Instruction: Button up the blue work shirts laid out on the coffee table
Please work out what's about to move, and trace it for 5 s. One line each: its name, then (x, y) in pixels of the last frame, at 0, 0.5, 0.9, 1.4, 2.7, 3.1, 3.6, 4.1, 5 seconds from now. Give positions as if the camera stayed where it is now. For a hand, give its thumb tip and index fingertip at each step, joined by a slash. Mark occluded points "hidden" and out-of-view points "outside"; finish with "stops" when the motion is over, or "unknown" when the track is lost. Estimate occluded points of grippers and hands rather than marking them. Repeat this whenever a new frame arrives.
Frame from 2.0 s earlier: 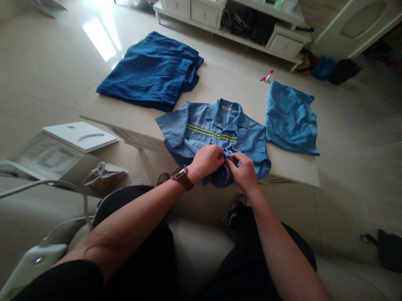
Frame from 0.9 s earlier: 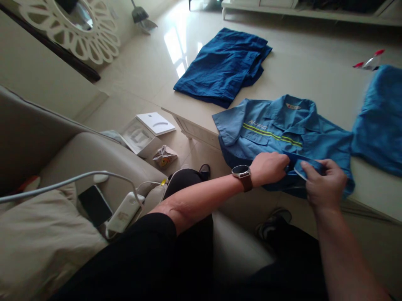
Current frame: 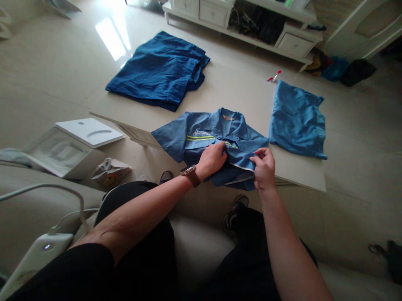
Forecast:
blue work shirt with yellow stripes: (226, 149) (222, 144) (222, 144) (224, 153) (223, 163) (216, 166) (210, 172) (228, 175) (230, 238)
left hand: (223, 154)/(226, 153) (226, 157)/(231, 156) (228, 157)/(235, 160) (228, 160)/(222, 155) (211, 155)/(214, 145) (201, 150)/(196, 137) (203, 150)/(201, 148) (214, 165)/(207, 137) unknown
right hand: (251, 158)/(256, 154) (233, 156)/(231, 157) (235, 155)/(234, 158) (254, 152)/(252, 156) (249, 149)/(249, 156) (240, 152)/(236, 155) (234, 160)/(233, 161) (313, 167)/(315, 159) outside/(371, 290)

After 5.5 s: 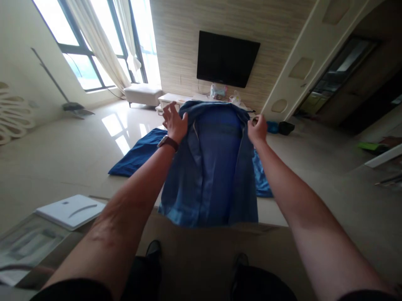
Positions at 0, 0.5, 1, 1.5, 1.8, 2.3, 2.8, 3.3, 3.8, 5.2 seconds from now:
blue work shirt with yellow stripes: (215, 166) (210, 172) (208, 183) stops
left hand: (186, 122)/(178, 112) (189, 210)/(191, 198) (193, 221)/(190, 220) (191, 215)/(190, 216) (192, 214)/(191, 214) (193, 213)/(192, 214) (194, 211)/(192, 212) (192, 211)/(188, 214) (194, 213)/(188, 214) (208, 210)/(203, 214)
right hand: (247, 127)/(248, 124) (227, 208)/(226, 200) (229, 218)/(225, 217) (231, 222)/(227, 223) (226, 213)/(225, 216) (228, 203)/(228, 207) (230, 204)/(230, 208) (237, 200)/(238, 202) (238, 200)/(238, 202) (216, 210)/(214, 211)

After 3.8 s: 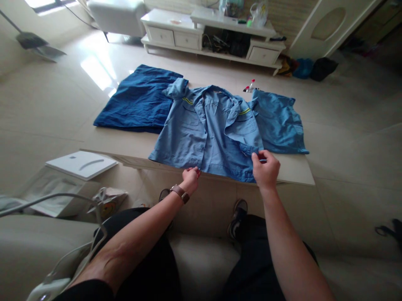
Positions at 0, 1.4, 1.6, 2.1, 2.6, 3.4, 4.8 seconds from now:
left hand: (198, 167)/(192, 168) (214, 164)/(209, 168) (219, 167)/(217, 169) (219, 169)/(218, 167) (220, 171)/(218, 173) (220, 168)/(216, 173) (215, 169)/(214, 174)
right hand: (254, 153)/(254, 157) (225, 164)/(223, 165) (223, 166)/(219, 166) (221, 167)/(217, 168) (219, 170)/(221, 170) (219, 169)/(219, 173) (217, 169)/(217, 173)

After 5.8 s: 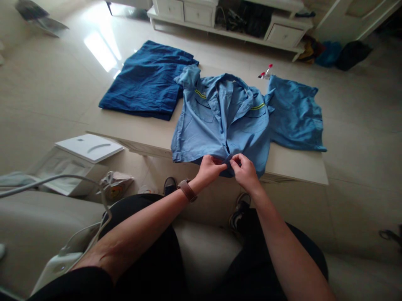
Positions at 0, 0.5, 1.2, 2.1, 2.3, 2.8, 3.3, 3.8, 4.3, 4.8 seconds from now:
blue work shirt with yellow stripes: (224, 124) (224, 124) (225, 124) (225, 128) (226, 131) stops
left hand: (228, 166)/(222, 168) (232, 162)/(230, 166) (230, 164)/(224, 172) (226, 174)/(223, 179) (234, 196)/(228, 204) (220, 169)/(223, 166) (221, 166)/(223, 162) (222, 161)/(223, 160) stops
right hand: (231, 160)/(232, 164) (232, 158)/(231, 162) (233, 159)/(234, 162) (228, 173)/(229, 176) (228, 181)/(228, 184) (227, 170)/(224, 163) (230, 165)/(228, 165) (235, 162)/(239, 152) (229, 162)/(232, 155) (233, 161)/(231, 159)

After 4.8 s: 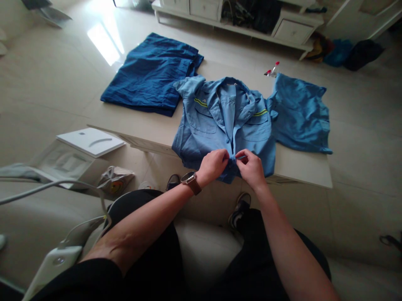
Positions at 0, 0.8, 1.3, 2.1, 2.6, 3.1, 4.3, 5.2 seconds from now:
blue work shirt with yellow stripes: (227, 129) (228, 130) (228, 130) (227, 133) (226, 136) stops
left hand: (226, 160)/(229, 159) (229, 160)/(231, 159) (233, 157)/(230, 155) (223, 171)/(226, 169) (220, 178)/(223, 179) (226, 157)/(225, 154) (224, 156)/(228, 156) (230, 157)/(230, 159)
right hand: (237, 160)/(235, 158) (234, 160)/(232, 160) (234, 156)/(234, 159) (229, 164)/(230, 167) (229, 165)/(226, 161) (233, 159)/(238, 155) (230, 157)/(229, 156) (231, 157)/(231, 158)

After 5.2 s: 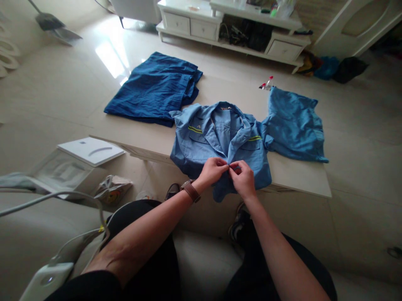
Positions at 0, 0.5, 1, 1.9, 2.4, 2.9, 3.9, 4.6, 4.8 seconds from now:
left hand: (228, 167)/(229, 169) (230, 167)/(228, 165) (230, 167)/(229, 163) (229, 175)/(230, 172) (228, 179)/(225, 172) (230, 179)/(225, 173) (230, 179)/(227, 174) (225, 180)/(227, 178) (224, 167)/(226, 161)
right hand: (229, 167)/(229, 168) (231, 166)/(231, 169) (231, 165)/(232, 167) (232, 164)/(235, 163) (224, 136)/(222, 130) (218, 137)/(220, 131) (232, 136)/(234, 132) (230, 167)/(230, 166) (230, 166)/(230, 167)

